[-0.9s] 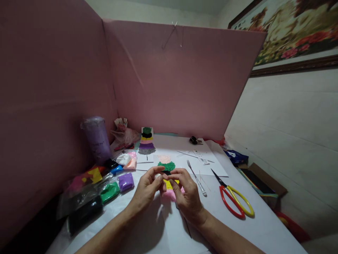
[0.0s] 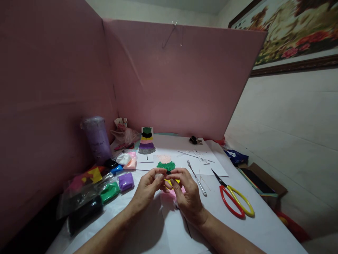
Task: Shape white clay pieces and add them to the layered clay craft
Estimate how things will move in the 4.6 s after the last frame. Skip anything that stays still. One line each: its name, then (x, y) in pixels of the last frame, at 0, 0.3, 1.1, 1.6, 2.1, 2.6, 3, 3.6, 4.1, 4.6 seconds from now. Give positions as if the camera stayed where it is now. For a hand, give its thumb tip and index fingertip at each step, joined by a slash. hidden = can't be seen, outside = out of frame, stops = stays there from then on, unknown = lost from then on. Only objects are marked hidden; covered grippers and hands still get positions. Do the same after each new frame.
left hand: (166, 173)/(167, 172) (164, 173)/(165, 175) (165, 173)/(165, 172) (167, 176)/(161, 170) (163, 173)/(164, 172) (162, 170)/(167, 173) (166, 176)/(167, 175) (164, 174)/(165, 170) (159, 175)/(161, 172) (164, 173)/(163, 165)
right hand: (174, 179)/(168, 179) (174, 179)/(169, 179) (175, 176)/(170, 178) (178, 175)/(174, 175) (177, 174)/(173, 175) (176, 175)/(172, 176) (176, 175)/(172, 176) (178, 174)/(174, 174) stops

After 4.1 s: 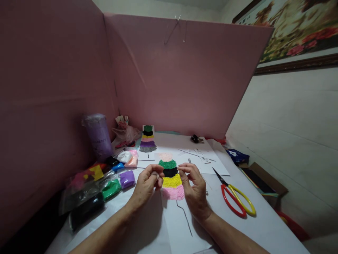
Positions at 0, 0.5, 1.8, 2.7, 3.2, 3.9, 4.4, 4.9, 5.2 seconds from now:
left hand: (161, 172)/(163, 170) (166, 171)/(165, 163) (166, 172)/(163, 169) (160, 165)/(160, 173) (165, 170)/(163, 161) (164, 169)/(164, 171) (166, 174)/(165, 172) (167, 173)/(164, 166) (165, 171)/(162, 175)

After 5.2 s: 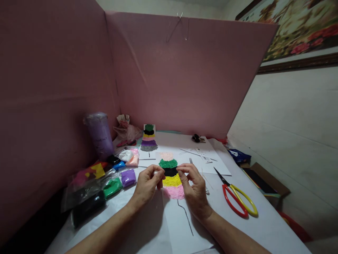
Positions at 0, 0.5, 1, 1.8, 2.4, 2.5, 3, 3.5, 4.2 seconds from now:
small white clay lump: (157, 173) (160, 175) (159, 174) (161, 172) (163, 172) (162, 173) (158, 174) (164, 174) (165, 175)
left hand: (166, 169)/(163, 174) (168, 174)/(165, 174) (163, 171)/(166, 171) (164, 168)/(166, 171) (168, 172)/(167, 165) (169, 173)/(168, 168) (166, 171)/(165, 178) (169, 175)/(169, 167) (170, 174)/(171, 173)

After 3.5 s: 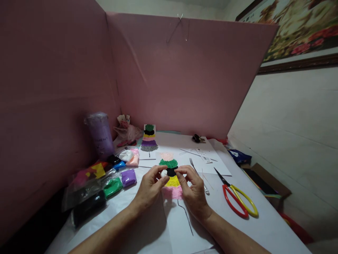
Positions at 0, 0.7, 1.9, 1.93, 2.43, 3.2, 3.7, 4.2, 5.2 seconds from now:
left hand: (169, 175)/(169, 167) (170, 174)/(171, 173) (165, 169)/(167, 174) (165, 169)/(167, 173) (166, 170)/(165, 172) (165, 169)/(165, 169) (166, 169)/(167, 174) (167, 170)/(168, 176) (167, 171)/(168, 177)

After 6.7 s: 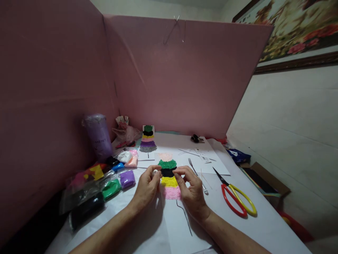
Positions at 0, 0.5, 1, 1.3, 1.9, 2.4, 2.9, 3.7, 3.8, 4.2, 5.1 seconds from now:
small white clay lump: (156, 172) (157, 172) (159, 172) (160, 173) (163, 173) (158, 174) (161, 173) (160, 176) (161, 176) (160, 175) (159, 174)
left hand: (162, 170)/(162, 169) (161, 170)/(163, 168) (164, 171)/(165, 169) (163, 168)/(164, 175) (166, 171)/(168, 165) (164, 172)/(164, 177) (167, 173)/(168, 174) (166, 176)/(166, 179) (167, 177)/(167, 179) (164, 174)/(167, 171) (166, 172)/(165, 178)

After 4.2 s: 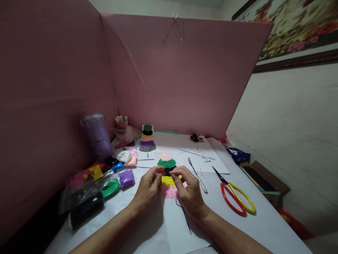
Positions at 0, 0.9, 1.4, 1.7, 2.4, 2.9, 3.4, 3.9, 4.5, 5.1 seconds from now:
left hand: (163, 173)/(165, 171) (164, 172)/(164, 177) (164, 171)/(164, 179) (164, 172)/(167, 168) (163, 172)/(164, 178) (164, 173)/(165, 165) (163, 173)/(165, 174) (164, 171)/(165, 170) (164, 173)/(166, 177) (164, 172)/(165, 176)

